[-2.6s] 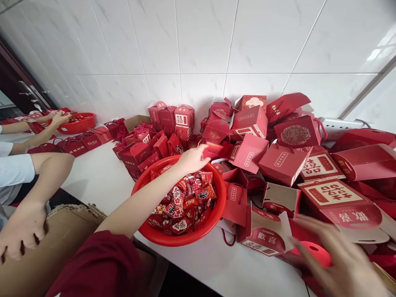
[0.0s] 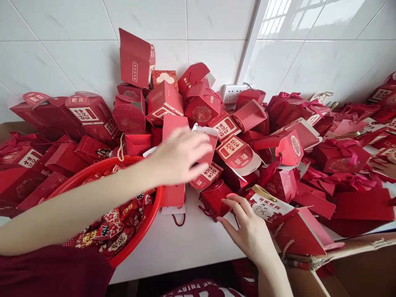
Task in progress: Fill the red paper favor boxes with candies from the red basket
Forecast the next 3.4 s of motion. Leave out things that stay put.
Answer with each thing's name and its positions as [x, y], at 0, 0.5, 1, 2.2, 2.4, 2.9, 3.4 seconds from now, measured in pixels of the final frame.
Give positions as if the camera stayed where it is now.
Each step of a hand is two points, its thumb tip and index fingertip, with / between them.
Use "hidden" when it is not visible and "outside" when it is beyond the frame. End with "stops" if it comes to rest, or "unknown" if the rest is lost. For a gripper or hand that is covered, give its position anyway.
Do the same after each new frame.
red favor box with round gold emblem: [215, 199] [214, 201] [218, 203] [176, 38] [177, 47] [187, 61] [201, 108]
red favor box with cord handle: [206, 140] [206, 140] [206, 140] [206, 140] [204, 155] [201, 159] [244, 81]
left hand: [204, 162]/[208, 149] [213, 226]/[211, 197] [219, 221]/[215, 200] [176, 44]/[173, 49] [177, 60]/[175, 60] [187, 74]/[181, 56] [200, 135]/[207, 110]
right hand: [225, 216]/[224, 203] [218, 218]/[214, 198] [245, 211]/[241, 204] [196, 193]/[205, 181] [201, 178]/[221, 161] [195, 172]/[221, 145] [238, 87]/[279, 76]

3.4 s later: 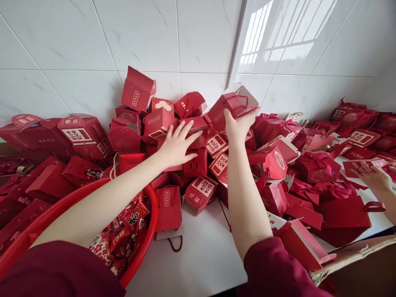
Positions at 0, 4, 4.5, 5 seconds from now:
red favor box with round gold emblem: [197, 130] [197, 139] stops
red favor box with cord handle: [232, 107] [226, 119] stops
cartoon couple gift box with gold handle: [276, 224] [246, 222] [246, 219] [243, 219]
right hand: [228, 112]/[260, 104] [257, 213]/[251, 210] [258, 212]/[255, 209] [254, 205]/[253, 195]

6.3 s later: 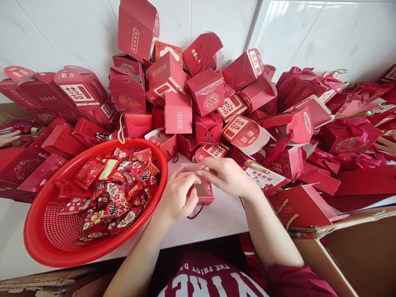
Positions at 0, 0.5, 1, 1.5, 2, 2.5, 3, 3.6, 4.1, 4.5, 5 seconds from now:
red favor box with white lining and cord loop: [198, 186] [202, 194] [197, 192] [203, 185] [200, 203] [198, 199] [200, 189] [198, 191] [200, 198] stops
red candy packet with black lettering: hidden hidden hidden hidden hidden hidden [197, 166] [196, 187] stops
left hand: [195, 188]/[202, 186] [191, 203]/[196, 197] [194, 216]/[189, 190] [200, 205]/[194, 187] [201, 211]/[197, 193] [198, 209]/[194, 193] [198, 209]/[194, 194] [198, 210]/[193, 193] [197, 209]/[193, 191] [197, 209]/[194, 187] [197, 210]/[193, 185]
right hand: [200, 170]/[198, 171] [221, 193]/[224, 192] [225, 193]/[210, 187] [239, 184]/[217, 174] [140, 169]/[141, 176] [148, 172]/[142, 171] [195, 174]/[193, 167] [141, 159]/[140, 162] [135, 187]/[129, 190] [137, 197]/[128, 195] [138, 192]/[132, 196]

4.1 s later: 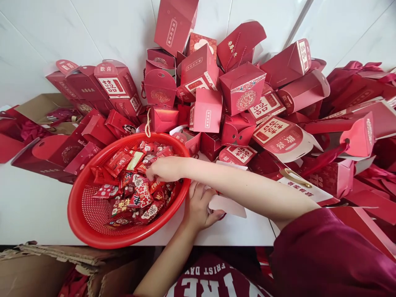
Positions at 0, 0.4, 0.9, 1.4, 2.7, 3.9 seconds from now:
red favor box with white lining and cord loop: [226, 200] [226, 199] [226, 199] [227, 202] [225, 189] [226, 202]
small red and white candy packet: hidden hidden hidden [157, 166] [224, 175] hidden
right hand: [159, 179]/[154, 181] [160, 189]/[152, 186] [162, 184]/[156, 187] [170, 167]/[149, 160] [230, 170]/[221, 168] [169, 196]/[158, 199]

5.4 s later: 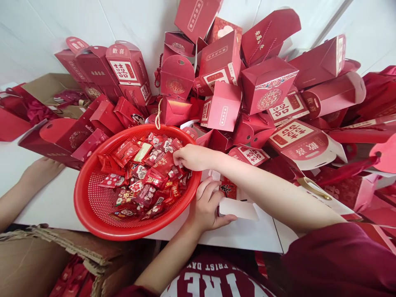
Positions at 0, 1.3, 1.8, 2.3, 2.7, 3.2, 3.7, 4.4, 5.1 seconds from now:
red favor box with white lining and cord loop: [234, 196] [236, 202] [235, 197] [237, 187] [240, 187] [240, 183] [239, 185] [236, 184] [234, 185]
red patterned candy packet: hidden [170, 167] [203, 162] [247, 170] [258, 176] [258, 176] [258, 176] [258, 176] hidden
left hand: [239, 220]/[225, 197] [239, 220]/[228, 194] [236, 218]/[225, 196] [237, 214]/[226, 194] [232, 210]/[224, 184] [228, 201]/[232, 181] [237, 215]/[242, 195] [221, 199]/[223, 194] [222, 194]/[226, 176]
right hand: [182, 161]/[178, 168] [174, 176]/[167, 167] [203, 166]/[200, 165] [244, 172]/[243, 153] [265, 184]/[267, 172] [250, 213]/[252, 182] [266, 232]/[243, 192] [256, 197]/[257, 187] [250, 189]/[239, 177]

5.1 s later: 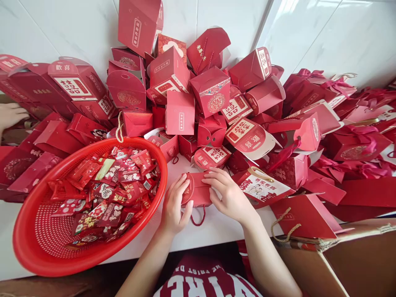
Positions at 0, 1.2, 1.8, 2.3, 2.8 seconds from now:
left hand: [190, 201]/[189, 182] [193, 204]/[184, 180] [190, 198]/[198, 184] [206, 199]/[197, 187] [203, 207]/[202, 178]
right hand: [212, 190]/[201, 181] [209, 200]/[204, 190] [222, 191]/[214, 189] [216, 197]/[214, 200] [219, 197]/[217, 200]

